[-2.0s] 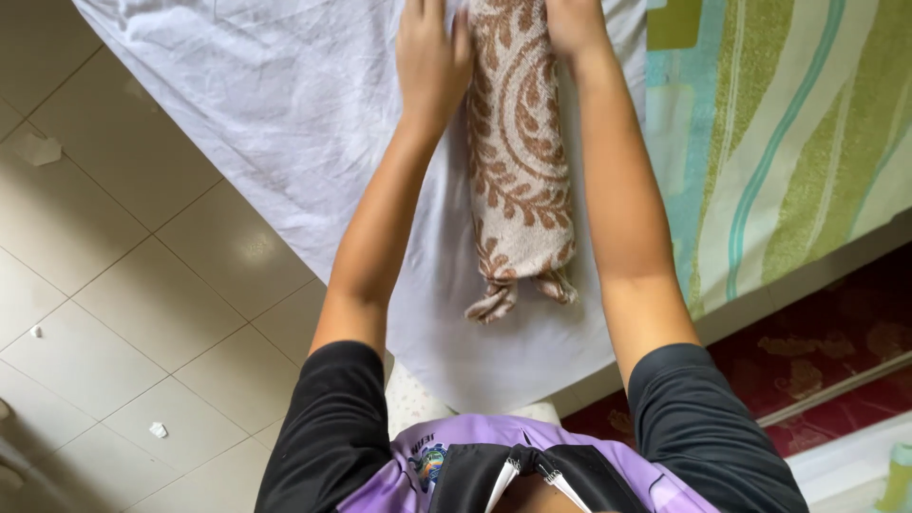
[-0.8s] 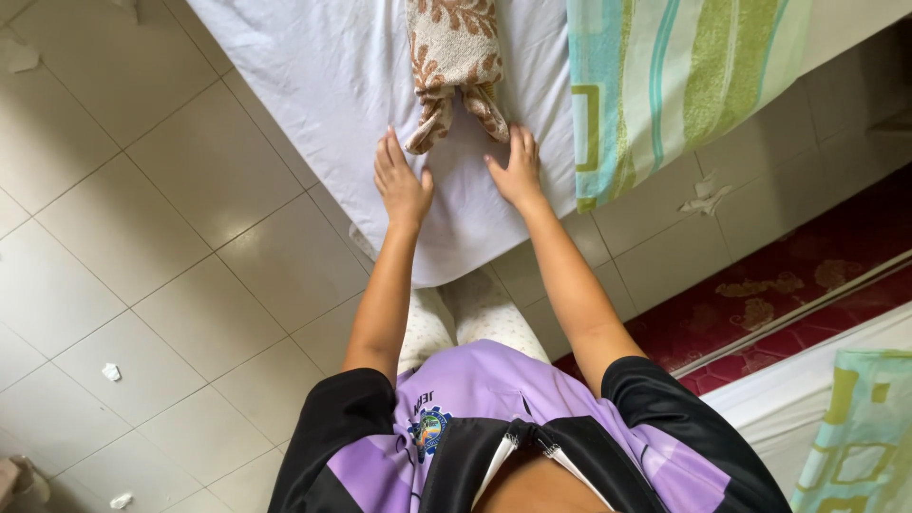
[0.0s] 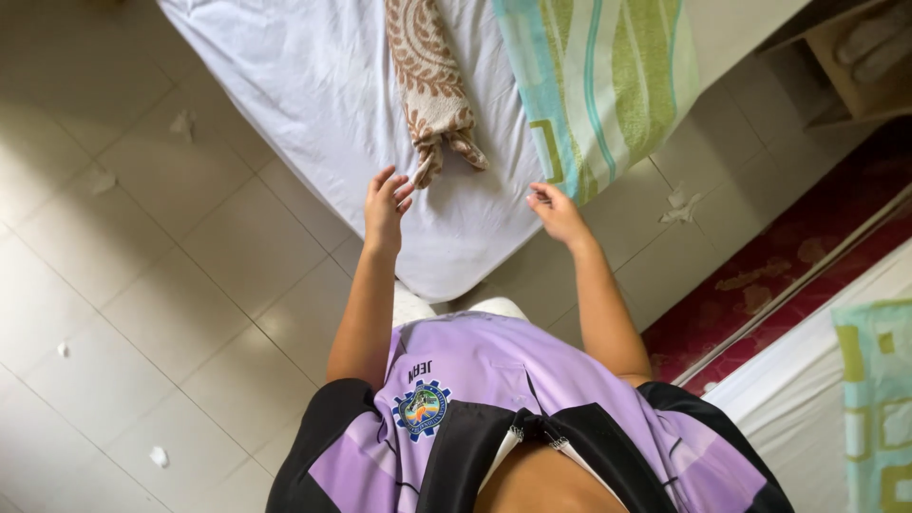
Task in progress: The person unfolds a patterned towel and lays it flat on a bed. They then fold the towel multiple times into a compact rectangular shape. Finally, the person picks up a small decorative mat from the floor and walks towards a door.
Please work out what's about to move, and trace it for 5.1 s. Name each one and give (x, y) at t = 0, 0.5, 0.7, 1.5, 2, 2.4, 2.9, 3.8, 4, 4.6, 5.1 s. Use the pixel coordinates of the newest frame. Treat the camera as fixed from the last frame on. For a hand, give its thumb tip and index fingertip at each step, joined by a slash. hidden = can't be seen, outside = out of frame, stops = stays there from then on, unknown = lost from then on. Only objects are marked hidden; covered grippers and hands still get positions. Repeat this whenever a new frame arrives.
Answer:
left hand: (396, 179)/(391, 169) (477, 189)/(485, 188) (545, 282)/(551, 286) outside outside outside outside outside outside outside outside
right hand: (530, 199)/(535, 182) (547, 282)/(546, 265) (560, 413)/(567, 400) outside outside outside outside outside outside outside outside

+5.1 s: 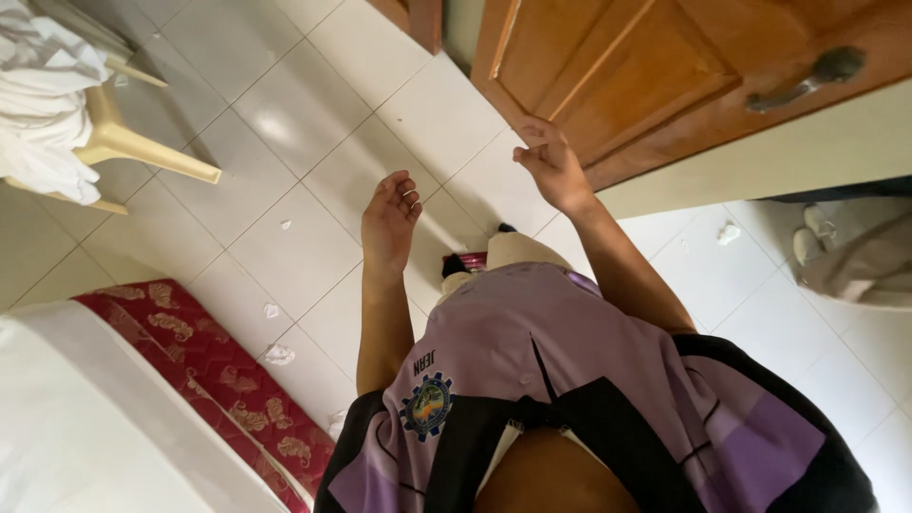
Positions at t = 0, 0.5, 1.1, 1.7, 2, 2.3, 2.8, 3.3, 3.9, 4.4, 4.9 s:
left hand: (387, 184)/(403, 176) (571, 179)/(587, 175) (752, 285)/(763, 289) (717, 263)/(727, 264) (714, 266)/(724, 266) (721, 283)/(731, 283) (726, 305)/(736, 304) (712, 312)/(720, 310) (704, 309)/(712, 305) (693, 286)/(703, 283) (635, 191)/(649, 190)
right hand: (520, 154)/(526, 125) (694, 233)/(693, 214) (809, 387)/(797, 376) (807, 357)/(793, 348) (802, 359)/(788, 350) (808, 374)/(794, 365) (805, 387)/(791, 378) (788, 385)/(773, 377) (784, 375)/(768, 367) (775, 350)/(759, 344) (714, 266)/(703, 264)

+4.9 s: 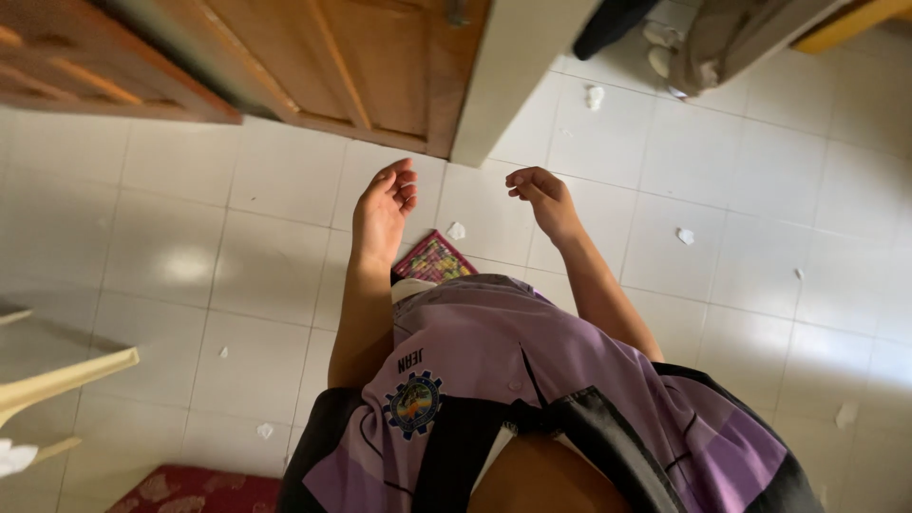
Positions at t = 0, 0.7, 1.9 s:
left hand: (387, 175)/(405, 162) (82, 296)/(94, 274) outside
right hand: (520, 179)/(512, 182) (184, 173)/(189, 180) outside

